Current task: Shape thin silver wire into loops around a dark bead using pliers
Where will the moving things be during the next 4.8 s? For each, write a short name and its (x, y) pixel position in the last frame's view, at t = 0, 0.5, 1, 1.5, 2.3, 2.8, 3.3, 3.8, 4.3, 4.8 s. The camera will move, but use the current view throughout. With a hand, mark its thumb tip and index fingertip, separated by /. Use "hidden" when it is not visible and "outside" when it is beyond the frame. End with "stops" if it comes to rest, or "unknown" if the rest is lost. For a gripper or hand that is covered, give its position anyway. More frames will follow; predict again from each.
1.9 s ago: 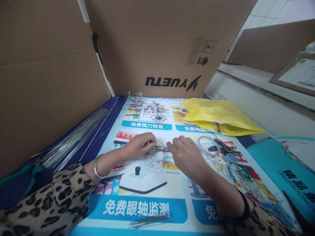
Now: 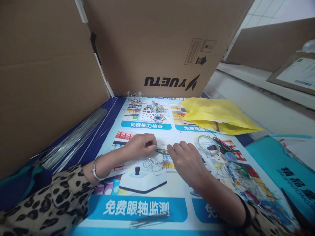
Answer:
yellow-handled needle-nose pliers: (166, 152) (167, 152) (168, 152) (168, 151) (168, 151) (173, 146) (169, 151) stops

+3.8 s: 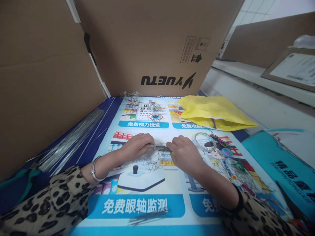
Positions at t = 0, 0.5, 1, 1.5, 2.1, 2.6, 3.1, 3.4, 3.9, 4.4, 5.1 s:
yellow-handled needle-nose pliers: (166, 149) (166, 150) (166, 150) (166, 150) (165, 150) (166, 151) (169, 146) (167, 148) (172, 144) (171, 145) (166, 142)
looped silver wire piece: (150, 158) (151, 159) (152, 160) (152, 160) (152, 161) (153, 161) (152, 157) (152, 157) (151, 153) (149, 149) (154, 151)
left hand: (151, 145)/(152, 147) (151, 144)/(152, 148) (150, 145)/(152, 148) (150, 145)/(152, 149) (149, 145)/(152, 150) (150, 146)/(152, 150) (150, 143)/(152, 146) (150, 145)/(152, 147) (148, 143)/(151, 145) (143, 139)/(146, 140) (151, 140)/(151, 139)
right hand: (173, 149)/(169, 149) (175, 150)/(170, 151) (175, 150)/(171, 151) (176, 151)/(171, 152) (175, 150)/(172, 153) (175, 152)/(172, 153) (178, 148)/(174, 150) (176, 150)/(172, 151) (174, 146)/(174, 148) (165, 151)/(165, 148) (163, 148)/(161, 143)

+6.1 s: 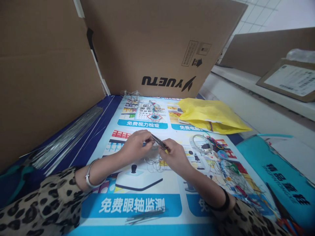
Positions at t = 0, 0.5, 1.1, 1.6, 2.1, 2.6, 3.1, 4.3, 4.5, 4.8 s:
looped silver wire piece: (153, 157) (152, 157) (153, 159) (154, 160) (154, 160) (154, 161) stops

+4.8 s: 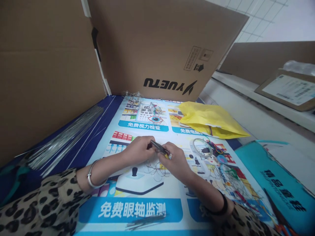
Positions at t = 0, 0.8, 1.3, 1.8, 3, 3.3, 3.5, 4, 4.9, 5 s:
yellow-handled needle-nose pliers: (162, 149) (170, 147) (171, 149) (167, 151) (167, 151) (167, 151) (167, 150) (169, 146) (166, 150) (166, 150)
looped silver wire piece: (156, 166) (156, 164) (154, 160) (153, 160) (153, 157) (153, 157) (153, 157) (154, 161) (152, 163) (152, 163)
right hand: (162, 154)/(161, 154) (167, 152)/(166, 148) (172, 153)/(170, 149) (172, 152)/(170, 152) (173, 151)/(170, 149) (174, 151)/(170, 148) (174, 151)/(171, 149) (166, 150)/(166, 150) (163, 156)/(162, 157) (163, 156)/(161, 157)

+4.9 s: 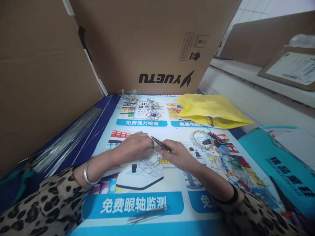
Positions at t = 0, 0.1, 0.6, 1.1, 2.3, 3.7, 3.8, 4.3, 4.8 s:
left hand: (149, 146)/(150, 150) (150, 146)/(150, 150) (150, 148)/(153, 148) (148, 147)/(150, 147) (151, 151)/(150, 150) stops
right hand: (162, 151)/(160, 153) (162, 151)/(160, 152) (167, 149)/(167, 150) (171, 148)/(168, 148) (171, 149)/(169, 149) (170, 153)/(167, 153) stops

